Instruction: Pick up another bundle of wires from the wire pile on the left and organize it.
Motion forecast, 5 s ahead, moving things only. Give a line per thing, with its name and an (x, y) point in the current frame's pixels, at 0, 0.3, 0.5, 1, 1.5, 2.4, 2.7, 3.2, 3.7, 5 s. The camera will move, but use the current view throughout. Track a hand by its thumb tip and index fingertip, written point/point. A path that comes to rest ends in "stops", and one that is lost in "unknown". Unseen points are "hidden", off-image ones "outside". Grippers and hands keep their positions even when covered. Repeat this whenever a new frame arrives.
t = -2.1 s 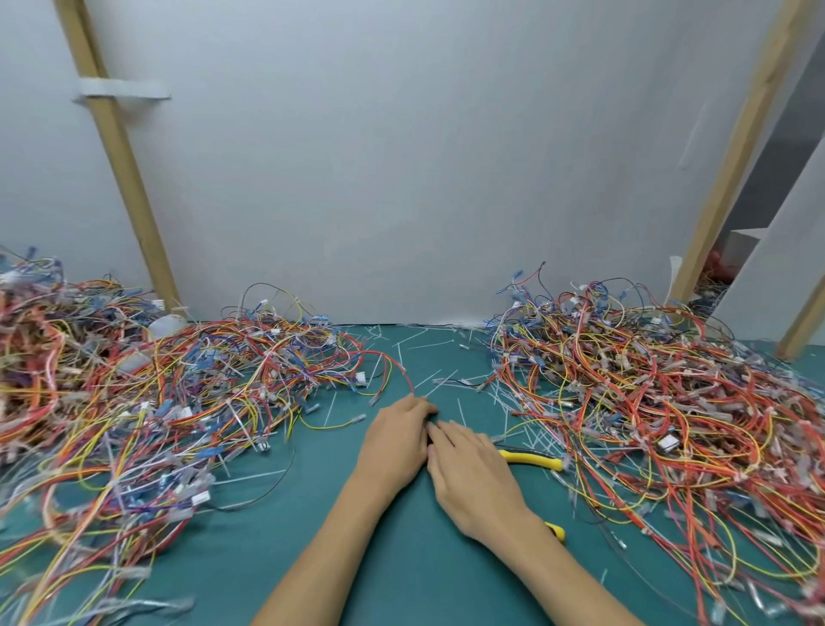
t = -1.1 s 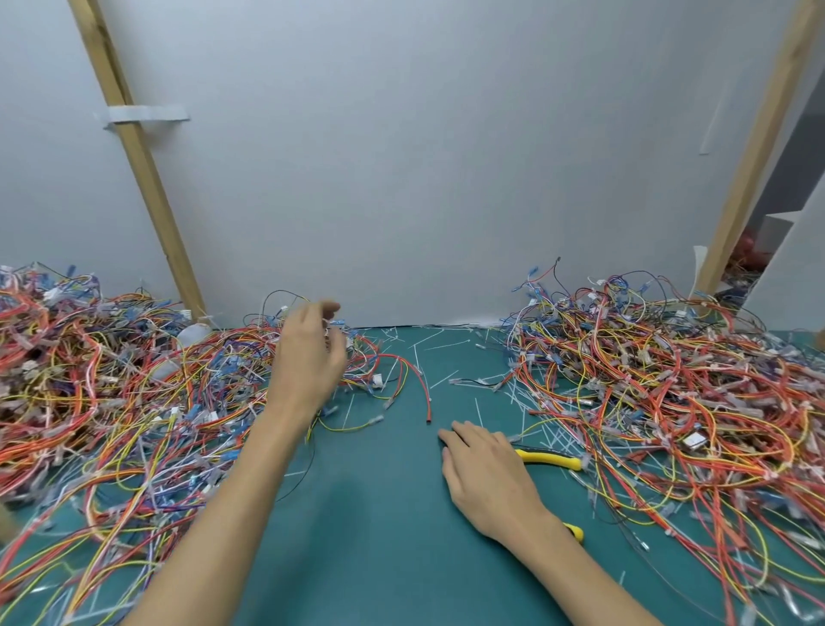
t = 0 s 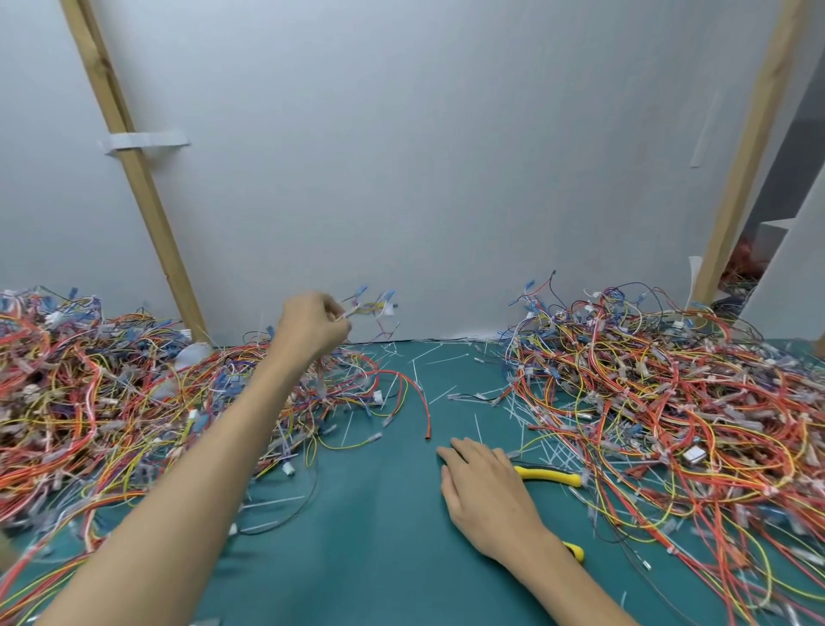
multicolored wire bundle with connectors: (348, 314) (373, 276) (391, 320) (417, 407) (419, 425) (427, 391) (443, 400) (491, 425) (563, 458) (565, 460)
left hand: (341, 323)/(343, 319) (397, 237)/(391, 244) (401, 287)/(400, 284) (412, 415)/(424, 386) (399, 415)/(416, 393) (402, 436)/(416, 392) (393, 416)/(390, 410) (373, 429)/(390, 413) (461, 427)/(485, 426) (452, 501)/(498, 467)
right hand: (444, 464)/(437, 443) (444, 463)/(438, 442) (444, 461)/(437, 441) (432, 410)/(418, 424) (425, 414)/(425, 407) (481, 350)/(480, 349) (528, 325)/(523, 318) (560, 313)/(553, 305) (495, 332)/(486, 329) (508, 355)/(495, 316)

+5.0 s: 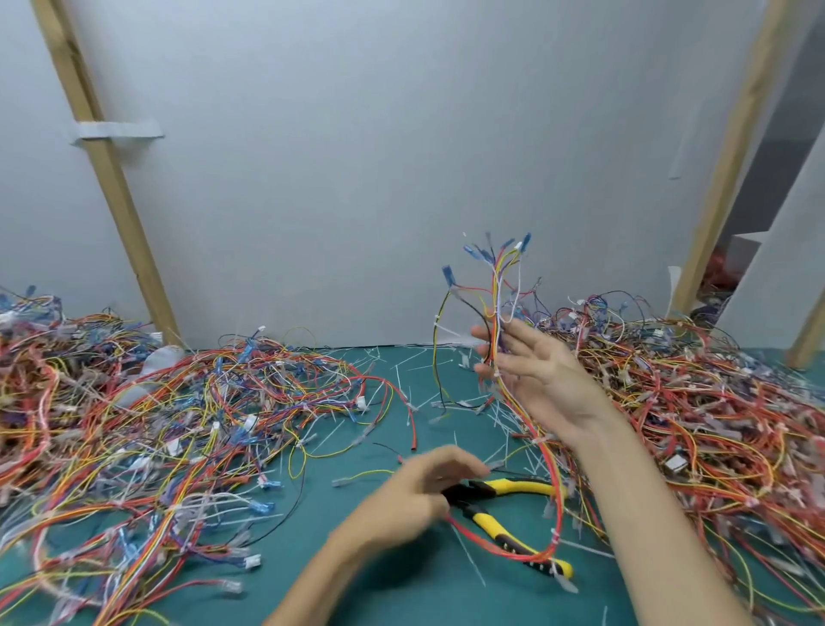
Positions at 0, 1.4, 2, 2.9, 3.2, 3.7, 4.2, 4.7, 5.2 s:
multicolored wire bundle with connectors: (552, 471) (476, 578) (460, 523) (435, 496) (427, 502) (427, 499) (421, 482) (436, 463) (421, 447)
left hand: (435, 515)/(483, 478) (423, 440)/(420, 435) (374, 424)/(376, 423) (382, 420)/(394, 398) (384, 432)/(396, 419) (388, 429)/(400, 420) (398, 424)/(408, 412) (418, 428)/(413, 389) (415, 419)/(409, 376)
right hand: (494, 363)/(482, 323) (436, 474)/(416, 434) (460, 443)/(455, 425) (426, 501)/(422, 442) (427, 509)/(420, 443) (429, 505)/(424, 441) (420, 486)/(433, 431) (434, 472)/(420, 423) (410, 450)/(412, 405)

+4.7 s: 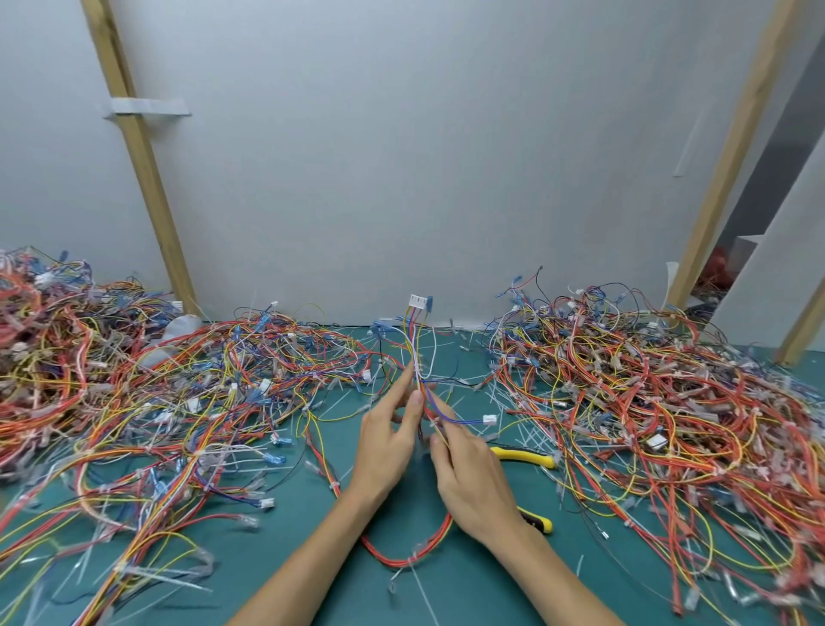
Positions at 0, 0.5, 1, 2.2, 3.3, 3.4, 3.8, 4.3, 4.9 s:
multicolored wire bundle with connectors: (434, 426) (422, 412) (478, 392) (502, 417) (494, 419) (492, 420) (491, 420) (487, 398) (481, 409)
left hand: (420, 394)/(416, 360) (417, 386)/(413, 347) (410, 301)/(426, 301) (398, 321)/(416, 317) (388, 305)/(409, 292) (388, 304)/(408, 291) (392, 309)/(408, 294) (487, 413)/(505, 393) (480, 440)/(517, 404)
right hand: (432, 434)/(422, 390) (411, 414)/(415, 375) (458, 341)/(457, 279) (465, 348)/(463, 312) (470, 343)/(447, 340) (471, 339)/(448, 336) (473, 336)/(449, 332) (490, 319)/(472, 304) (485, 335)/(463, 324)

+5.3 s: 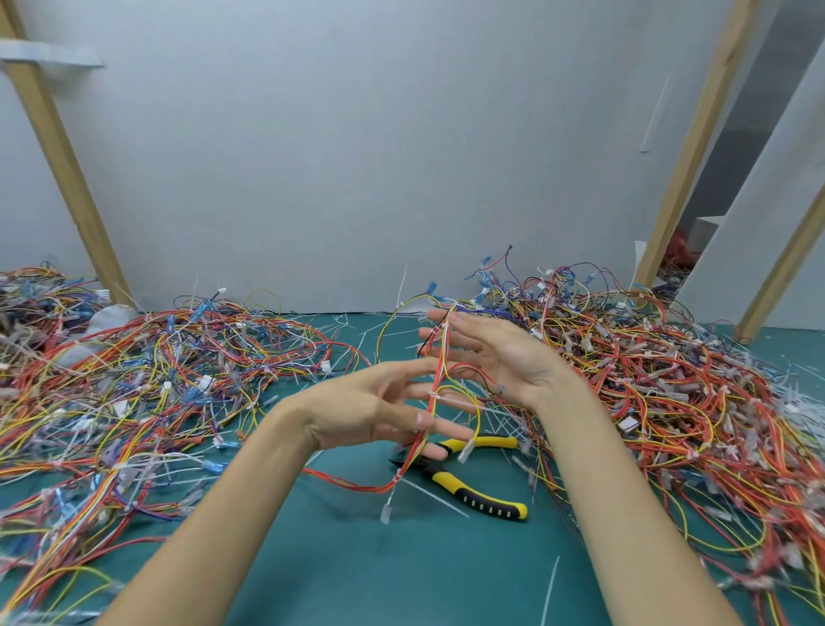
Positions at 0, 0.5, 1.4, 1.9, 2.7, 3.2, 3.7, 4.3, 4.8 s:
multicolored wire bundle with connectors: (434, 394) (424, 387) (434, 375) (442, 371) (454, 357) (454, 352) (435, 339) (418, 324) (442, 376)
left hand: (440, 421)/(475, 375) (433, 393)/(461, 353) (439, 380)/(464, 351) (449, 353)/(444, 341) (409, 379)/(428, 390) (449, 402)/(450, 403) (433, 386)/(423, 385) (414, 366)/(421, 361) (436, 442)/(424, 432)
right hand: (447, 315)/(426, 314) (434, 320)/(418, 325) (453, 316)/(436, 330) (436, 339)/(443, 371) (474, 300)/(476, 316) (479, 289)/(477, 300) (478, 289)/(469, 291) (476, 291)/(475, 296) (454, 310)/(445, 311)

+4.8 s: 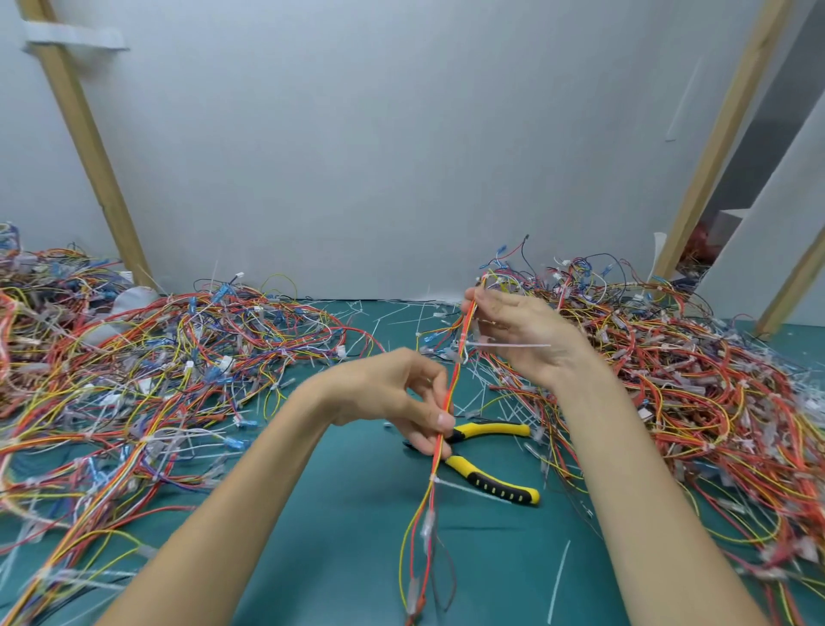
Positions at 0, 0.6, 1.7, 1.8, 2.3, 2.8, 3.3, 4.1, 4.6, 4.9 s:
multicolored wire bundle with connectors: (459, 361) (470, 387) (395, 481) (390, 491) (486, 376) (452, 383) (433, 453) (412, 386) (395, 420) (401, 373)
left hand: (452, 426)/(440, 415) (422, 298)/(444, 314) (434, 380)/(448, 376) (424, 396)/(445, 386) (451, 394)/(471, 376) (436, 324)/(441, 332) (404, 303)/(395, 313) (372, 296)/(381, 295) (368, 306)/(370, 290) unknown
right hand: (472, 296)/(463, 297) (457, 364)/(452, 369) (468, 309)/(474, 324) (472, 340)/(490, 345) (479, 364)/(494, 344) (455, 328)/(484, 310) (413, 360)/(415, 336) (474, 297)/(457, 307) (423, 337)/(365, 385) (412, 346)/(365, 371)

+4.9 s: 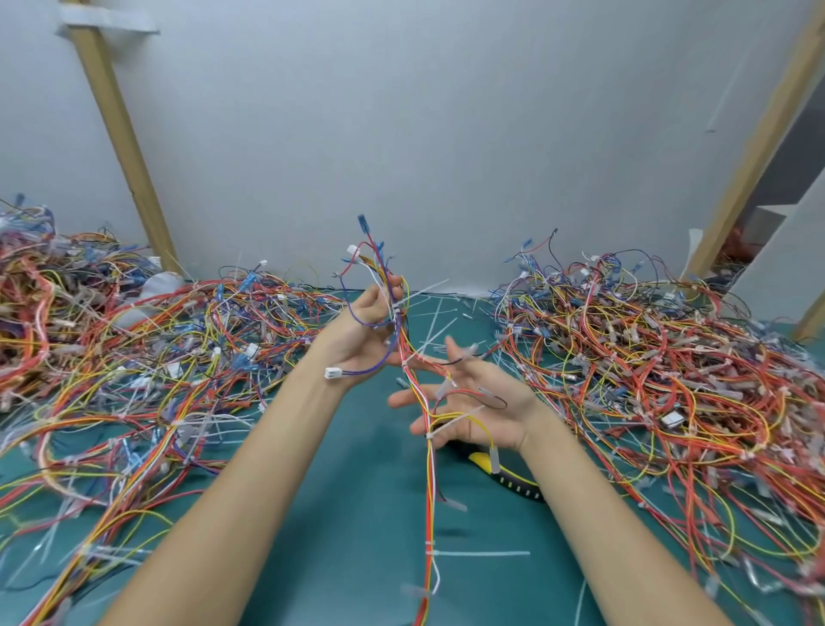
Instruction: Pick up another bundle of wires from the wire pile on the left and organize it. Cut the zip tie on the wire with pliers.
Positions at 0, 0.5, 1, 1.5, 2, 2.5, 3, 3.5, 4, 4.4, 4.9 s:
multicolored wire bundle with connectors: (428, 367) (442, 284) (440, 352) (386, 387) (438, 325) (466, 155) (389, 390) (420, 400) (410, 413) stops
yellow and black cutting pliers: (481, 459) (481, 459) (481, 459) (481, 459) (481, 459) (481, 459) (481, 459) (481, 459) (481, 459) (490, 449) (537, 411)
right hand: (440, 340)/(392, 364) (441, 212)/(429, 193) (458, 284)/(456, 264) (505, 339)/(503, 313) (535, 244)/(536, 249) (557, 185)/(549, 231) (453, 379)/(462, 406) (433, 418)/(442, 406) (474, 473)/(493, 400) (484, 465)/(505, 433) (532, 427)/(548, 415)

